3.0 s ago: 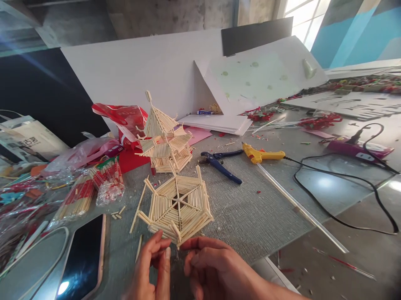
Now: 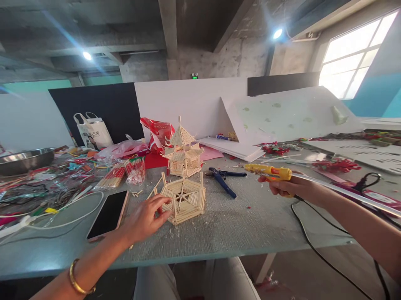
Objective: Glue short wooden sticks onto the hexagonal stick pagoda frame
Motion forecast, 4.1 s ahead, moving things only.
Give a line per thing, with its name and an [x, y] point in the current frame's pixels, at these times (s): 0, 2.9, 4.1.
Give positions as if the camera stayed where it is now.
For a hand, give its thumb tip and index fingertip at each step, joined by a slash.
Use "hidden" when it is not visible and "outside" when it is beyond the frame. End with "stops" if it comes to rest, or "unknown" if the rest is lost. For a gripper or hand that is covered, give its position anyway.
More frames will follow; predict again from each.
hexagonal wooden stick frame: [182, 198] [178, 176] [174, 177]
yellow hot glue gun: hidden [225, 166] [205, 158]
left hand: [169, 212]/[172, 204] [174, 166]/[170, 168] [170, 167]/[167, 169]

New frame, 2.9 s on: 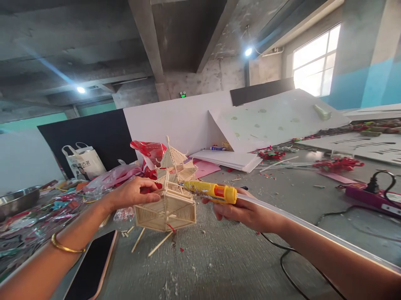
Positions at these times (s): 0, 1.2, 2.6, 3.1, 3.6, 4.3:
yellow hot glue gun: [216, 193] [193, 185] [191, 183] [194, 186] [192, 184] [191, 180]
right hand: [214, 205]/[208, 209] [194, 199]/[189, 199] [191, 196]/[190, 198] [193, 198]/[195, 203] [193, 198]/[192, 200] [190, 193]/[189, 196]

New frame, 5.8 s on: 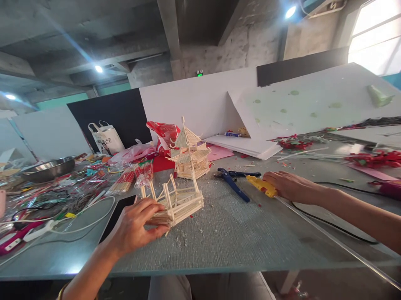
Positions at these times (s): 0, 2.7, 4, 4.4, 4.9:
hexagonal wooden stick frame: [178, 203] [182, 208] [176, 211] [179, 210] [190, 204]
left hand: [166, 225]/[164, 210] [176, 238]/[176, 223] [148, 228]/[152, 227] [161, 223]/[161, 225] [171, 203]/[166, 213]
right hand: [276, 183]/[270, 187] [244, 203]/[240, 203] [201, 229]/[195, 223] [221, 205]/[216, 202] [214, 194]/[222, 201]

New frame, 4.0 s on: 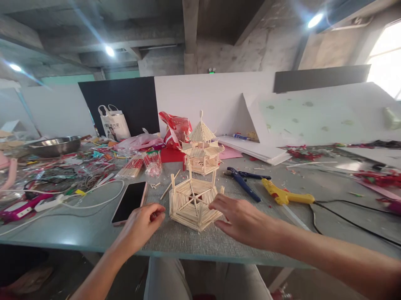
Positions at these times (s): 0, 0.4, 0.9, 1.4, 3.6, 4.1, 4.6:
hexagonal wooden stick frame: [195, 201] [196, 201] [208, 196] [208, 197] [199, 197] stops
thin wooden stick: hidden hidden [177, 213] hidden [159, 188] stops
left hand: [164, 214]/[167, 213] [178, 211]/[176, 213] [188, 194]/[183, 203] [179, 208]/[173, 210] [161, 177]/[159, 173] unknown
right hand: [220, 220]/[213, 215] [238, 202]/[231, 199] [232, 190]/[239, 198] [232, 194]/[240, 203] [247, 215]/[253, 223] [252, 223]/[257, 231] [260, 226]/[267, 235]

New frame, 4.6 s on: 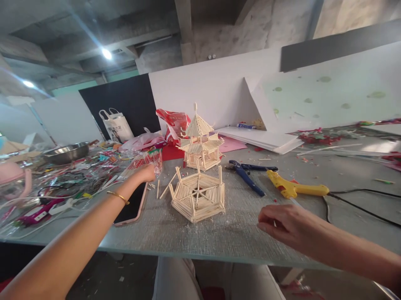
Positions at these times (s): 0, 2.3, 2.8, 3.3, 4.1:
short wooden stick piece: hidden hidden [215, 298] [199, 271] [202, 245]
left hand: [159, 176]/[158, 173] [223, 286]/[209, 268] unknown
right hand: [260, 223]/[268, 232] [222, 285]/outside [202, 282]/outside [190, 253]/[204, 278] [200, 240]/[210, 254]

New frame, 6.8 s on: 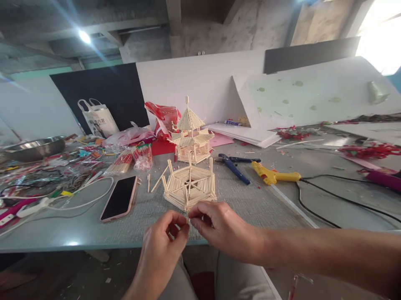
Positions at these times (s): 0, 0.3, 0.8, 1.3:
short wooden stick piece: [188, 220] [190, 221] [193, 201] [191, 203]
left hand: [188, 226]/[187, 230] [194, 226]/[191, 231] [187, 204]/[178, 211] [188, 208]/[179, 212]
right hand: [195, 221]/[190, 225] [195, 220]/[193, 227] [200, 203]/[199, 206] [195, 205]/[192, 198]

